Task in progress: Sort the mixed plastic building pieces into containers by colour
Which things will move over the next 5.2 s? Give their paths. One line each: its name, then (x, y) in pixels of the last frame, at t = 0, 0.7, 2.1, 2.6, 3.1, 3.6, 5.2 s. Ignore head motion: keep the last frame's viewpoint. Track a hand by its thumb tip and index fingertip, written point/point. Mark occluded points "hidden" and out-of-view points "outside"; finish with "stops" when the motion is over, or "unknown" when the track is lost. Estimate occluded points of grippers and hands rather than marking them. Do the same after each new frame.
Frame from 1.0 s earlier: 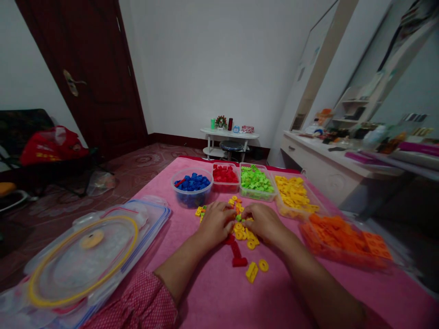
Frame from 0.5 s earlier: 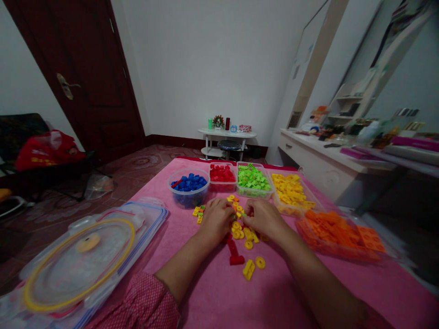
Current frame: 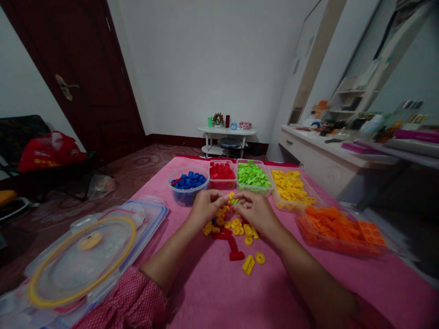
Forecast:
small light green brick: (235, 202) (236, 206) (231, 212) (225, 216) (230, 208) (241, 201) hidden
small red piece: (174, 182) (174, 182) hidden hidden (204, 172) hidden hidden
left hand: (227, 197)/(226, 202) (217, 212)/(217, 214) (203, 185)/(202, 185) (189, 182)/(180, 187) (201, 180)/(202, 179) (224, 210)/(226, 213) unknown
right hand: (236, 205)/(232, 200) (237, 208)/(234, 204) (233, 217)/(230, 213) (229, 220)/(224, 217) (231, 211)/(229, 207) (243, 207)/(242, 202) (233, 249)/(235, 245)

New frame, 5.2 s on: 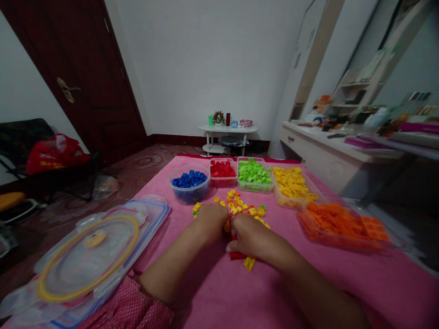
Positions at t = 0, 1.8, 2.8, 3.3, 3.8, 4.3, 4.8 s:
red brick: (237, 256) (237, 256) (237, 256) (229, 213) (228, 210) hidden hidden
flat red brick: (221, 232) (221, 232) (230, 237) (229, 208) (227, 198) hidden hidden
right hand: (235, 246)/(237, 242) (224, 166)/(226, 162) (241, 239)/(234, 237) (230, 218)/(230, 217) (226, 204)/(229, 198) (226, 165)/(232, 158) (224, 204)/(225, 191)

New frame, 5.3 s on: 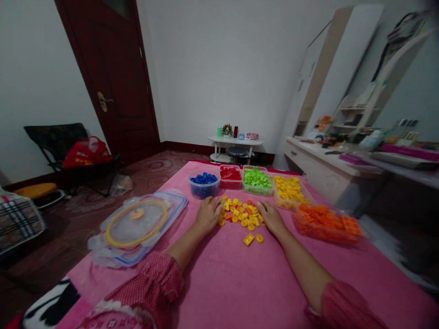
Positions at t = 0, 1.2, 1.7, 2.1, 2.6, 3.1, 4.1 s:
left hand: (221, 204)/(221, 198) (226, 199)/(230, 198) (227, 206)/(233, 200) (231, 203)/(232, 201) (226, 194)/(228, 200) (228, 193)/(230, 198) (229, 194)/(233, 200)
right hand: (257, 201)/(255, 200) (247, 208)/(248, 207) (252, 211)/(249, 209) (249, 208)/(247, 206) (234, 220)/(227, 219) (238, 210)/(235, 205) (304, 197)/(307, 191)

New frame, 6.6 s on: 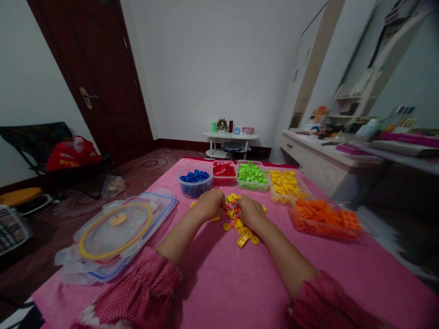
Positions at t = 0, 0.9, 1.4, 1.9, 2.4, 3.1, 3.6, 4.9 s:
bunch of small orange pieces: hidden hidden hidden hidden hidden (246, 201) hidden (312, 186)
right hand: (240, 209)/(236, 208) (243, 209)/(238, 206) (243, 211)/(237, 210) (243, 211)/(237, 210) (242, 211)/(237, 210) (247, 203)/(242, 200) (243, 197)/(243, 196) (334, 173)/(311, 175)

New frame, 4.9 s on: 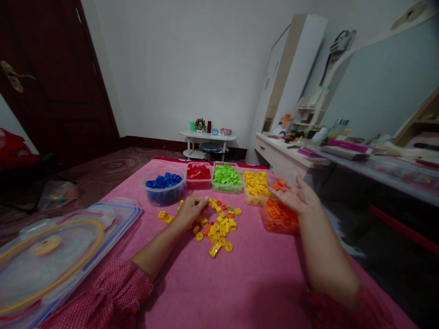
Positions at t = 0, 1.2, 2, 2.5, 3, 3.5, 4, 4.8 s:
left hand: (211, 197)/(211, 208) (206, 235)/(210, 227) (200, 207)/(201, 212) (199, 206)/(200, 211) (200, 206)/(200, 211) (202, 205)/(201, 213) (203, 206)/(201, 214) (192, 197)/(194, 195)
right hand: (296, 175)/(278, 177) (239, 216)/(235, 218) (217, 221)/(212, 222) (208, 166)/(206, 165) (221, 207)/(219, 201) (227, 201)/(221, 193) (232, 198)/(228, 198) (240, 214)/(238, 209)

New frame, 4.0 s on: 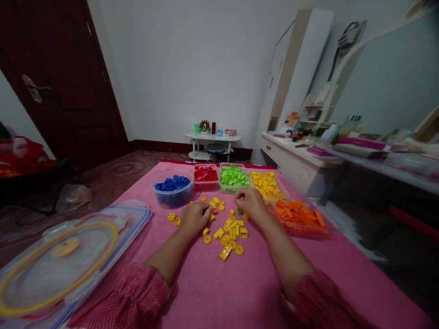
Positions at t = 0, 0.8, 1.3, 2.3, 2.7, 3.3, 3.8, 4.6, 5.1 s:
small orange brick: hidden hidden hidden (220, 208) (238, 198) hidden hidden hidden hidden
small green piece: (238, 212) (238, 212) (238, 212) (238, 212) (238, 212) (238, 212) (239, 213) (222, 204) hidden
left hand: (211, 208)/(210, 216) (200, 199)/(203, 197) (217, 204)/(221, 197) (225, 198)/(222, 198) (227, 197)/(223, 193) (209, 204)/(215, 198) (209, 209)/(215, 201) (221, 198)/(219, 196) (200, 190)/(203, 191)
right hand: (241, 199)/(237, 200) (249, 216)/(247, 211) (234, 210)/(231, 205) (221, 206)/(223, 202) (235, 202)/(234, 201) (252, 202)/(247, 199) (241, 214)/(237, 211) (216, 205)/(215, 200) (233, 185)/(234, 181)

